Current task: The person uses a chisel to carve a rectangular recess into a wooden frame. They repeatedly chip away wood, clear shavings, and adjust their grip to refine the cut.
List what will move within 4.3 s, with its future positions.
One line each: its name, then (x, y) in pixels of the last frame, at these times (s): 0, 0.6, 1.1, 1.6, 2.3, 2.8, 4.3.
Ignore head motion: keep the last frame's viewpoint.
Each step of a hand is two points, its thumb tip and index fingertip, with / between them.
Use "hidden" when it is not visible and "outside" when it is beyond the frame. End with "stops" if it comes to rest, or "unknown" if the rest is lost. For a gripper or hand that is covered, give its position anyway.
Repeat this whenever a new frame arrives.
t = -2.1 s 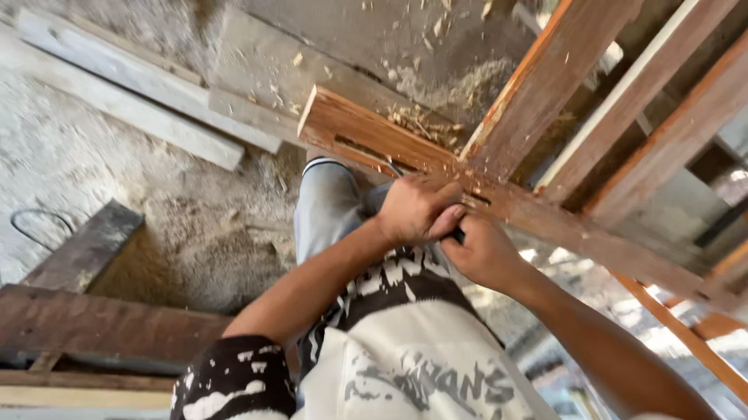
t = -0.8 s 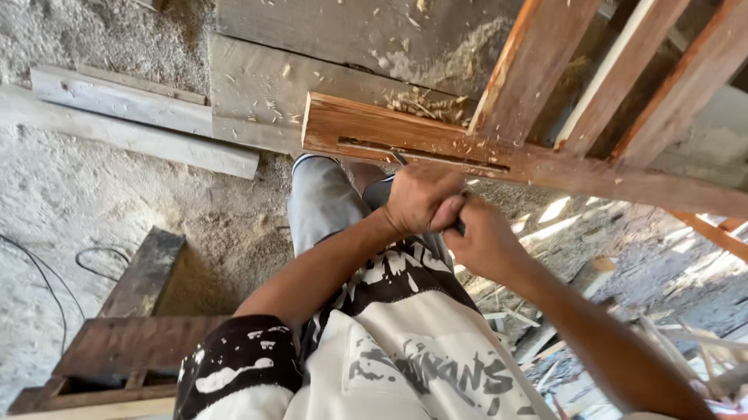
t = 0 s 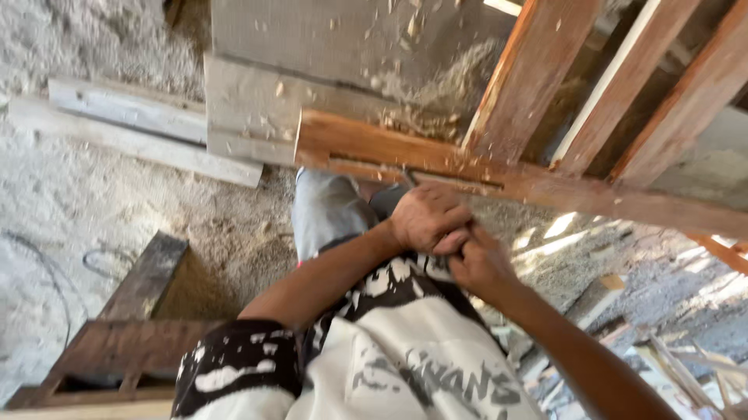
steel chisel with dark handle: (432, 210) (445, 169) (431, 201) (432, 201) (436, 207) (447, 180) (408, 180)
left hand: (463, 235)/(461, 217) (458, 159)/(463, 158) (453, 205)/(450, 195) (458, 215)/(448, 200) (455, 216)/(450, 199) (468, 174)/(467, 169) (420, 158)/(423, 167)
right hand: (445, 243)/(449, 233) (456, 200)/(458, 197) (438, 230)/(442, 217) (439, 233)/(445, 223) (438, 232)/(441, 214) (464, 201)/(467, 193) (430, 203)/(429, 199)

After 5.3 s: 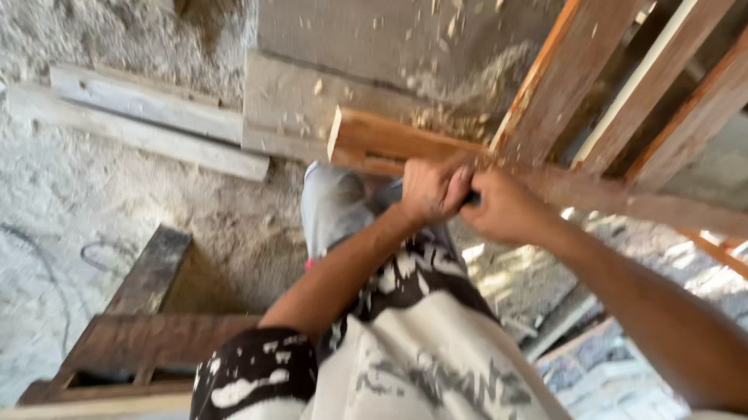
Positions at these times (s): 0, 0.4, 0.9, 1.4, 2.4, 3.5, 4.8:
steel chisel with dark handle: (445, 187) (449, 185) (423, 212) (446, 190) (445, 187) (463, 209) (442, 208)
left hand: (469, 171)/(469, 172) (481, 170)/(468, 171) (451, 215)/(438, 203) (466, 167)/(468, 162) (454, 164)/(459, 165) (490, 193)/(487, 193) (470, 195)/(464, 187)
right hand: (460, 204)/(462, 200) (461, 209)/(467, 207) (422, 229)/(424, 224) (458, 211)/(460, 213) (459, 206)/(465, 212) (482, 230)/(481, 230) (453, 229)/(454, 218)

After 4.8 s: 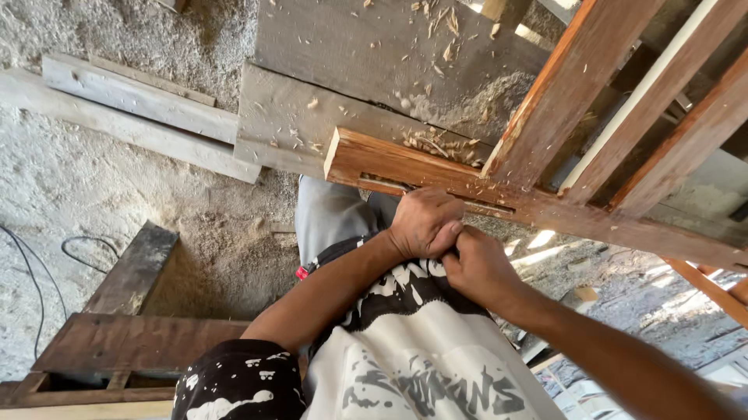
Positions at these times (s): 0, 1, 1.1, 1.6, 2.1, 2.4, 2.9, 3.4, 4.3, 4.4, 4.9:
steel chisel with dark handle: (435, 225) (442, 223) (453, 222) (463, 201) (458, 194) (464, 202) (485, 220) (442, 189) (436, 178) (446, 174) (459, 190)
left hand: (463, 215)/(457, 206) (474, 244)/(470, 222) (471, 250)/(474, 228) (404, 202)/(403, 182) (403, 200)/(406, 190) (390, 190)/(396, 185) (351, 138)/(351, 138) (317, 97)/(316, 102) (314, 110)/(320, 116) (314, 112)/(323, 117) (305, 113)/(324, 112)
right hand: (444, 246)/(446, 235) (449, 247)/(453, 223) (463, 250)/(461, 226) (473, 222)/(468, 200) (467, 218)/(461, 198) (477, 217)/(463, 200) (492, 239)/(492, 218) (453, 213)/(441, 189) (453, 193)/(439, 173) (456, 187)/(440, 172) (475, 205)/(460, 188)

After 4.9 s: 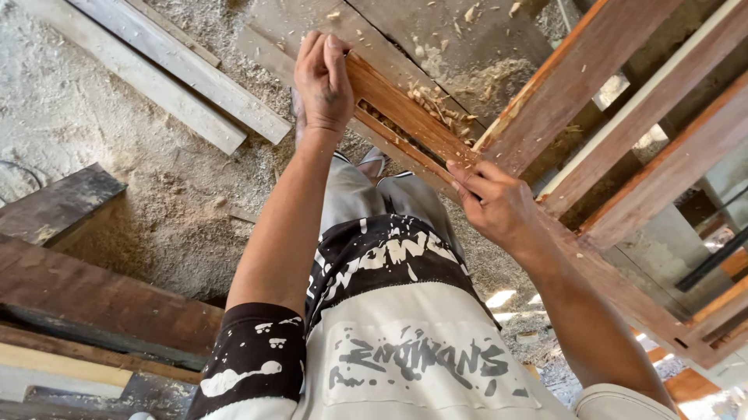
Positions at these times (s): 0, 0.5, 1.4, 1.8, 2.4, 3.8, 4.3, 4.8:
steel chisel with dark handle: (449, 168) (441, 162) (445, 162) (432, 163) (445, 159) (434, 160) (436, 152) (433, 149)
left hand: (329, 37)/(344, 53) (331, 40)/(343, 54) (331, 32)/(345, 47) (332, 28)/(346, 41) (337, 29)/(351, 42) (254, 130)/(282, 134) (304, 89)/(340, 87) (307, 80)/(345, 85)
right hand: (459, 187)/(450, 166) (449, 183)/(437, 166) (459, 171)/(444, 151) (438, 172)/(426, 150) (458, 177)/(447, 158) (444, 180)/(438, 157) (432, 177)/(432, 157) (439, 172)/(432, 147)

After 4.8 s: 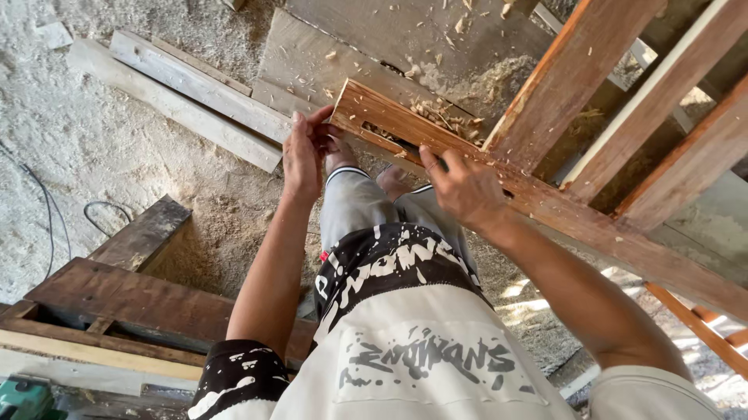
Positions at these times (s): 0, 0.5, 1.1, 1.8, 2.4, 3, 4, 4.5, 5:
steel chisel with dark handle: (425, 154) (470, 135) (476, 152) (409, 163) (393, 140) (401, 141) (398, 137) (417, 149) (416, 142)
left hand: (294, 115)/(331, 110) (301, 154)/(315, 141) (424, 222)/(458, 205) (351, 157)/(349, 157) (330, 138)/(313, 90) (327, 133)/(323, 86) (330, 131)/(322, 91) (321, 129)/(325, 85) (321, 130)/(326, 85)
right hand: (435, 175)/(423, 152) (464, 152)/(460, 131) (482, 181)/(482, 151) (420, 184)/(410, 158) (398, 162)/(396, 137) (415, 155)/(407, 134) (408, 146)/(407, 139) (435, 163)/(430, 152) (418, 150)/(416, 137)

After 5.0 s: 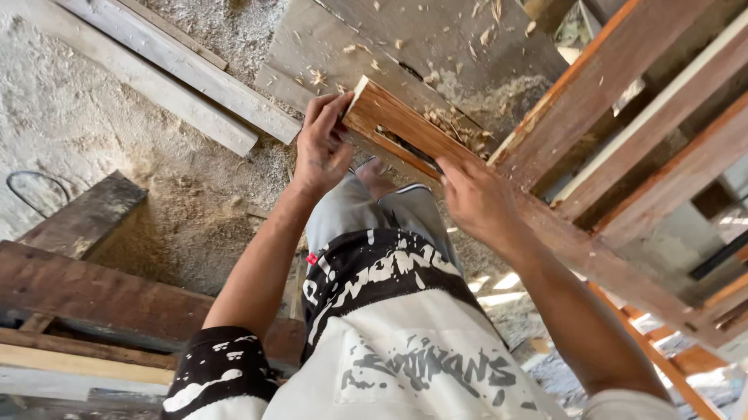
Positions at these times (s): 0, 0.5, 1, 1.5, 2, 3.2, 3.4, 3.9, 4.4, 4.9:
steel chisel with dark handle: (432, 163) (426, 163) (437, 167) (434, 166) (407, 166) (434, 168) (463, 175) (460, 183) (424, 162) (427, 140)
left hand: (335, 141)/(347, 94) (346, 147)/(353, 96) (345, 147)/(356, 97) (340, 143)/(356, 96) (337, 144)/(356, 96) (331, 123)/(345, 106) (256, 125)/(260, 113) (282, 114)/(252, 63) (349, 142)/(347, 91) (359, 139)/(353, 88)
right hand: (435, 173)/(432, 157) (430, 171)/(438, 182) (441, 179)/(448, 189) (437, 175)/(443, 183) (414, 169)/(417, 180) (430, 169)/(432, 173) (467, 177)/(468, 179) (468, 207)/(459, 181) (434, 181)/(428, 165) (426, 145)/(421, 146)

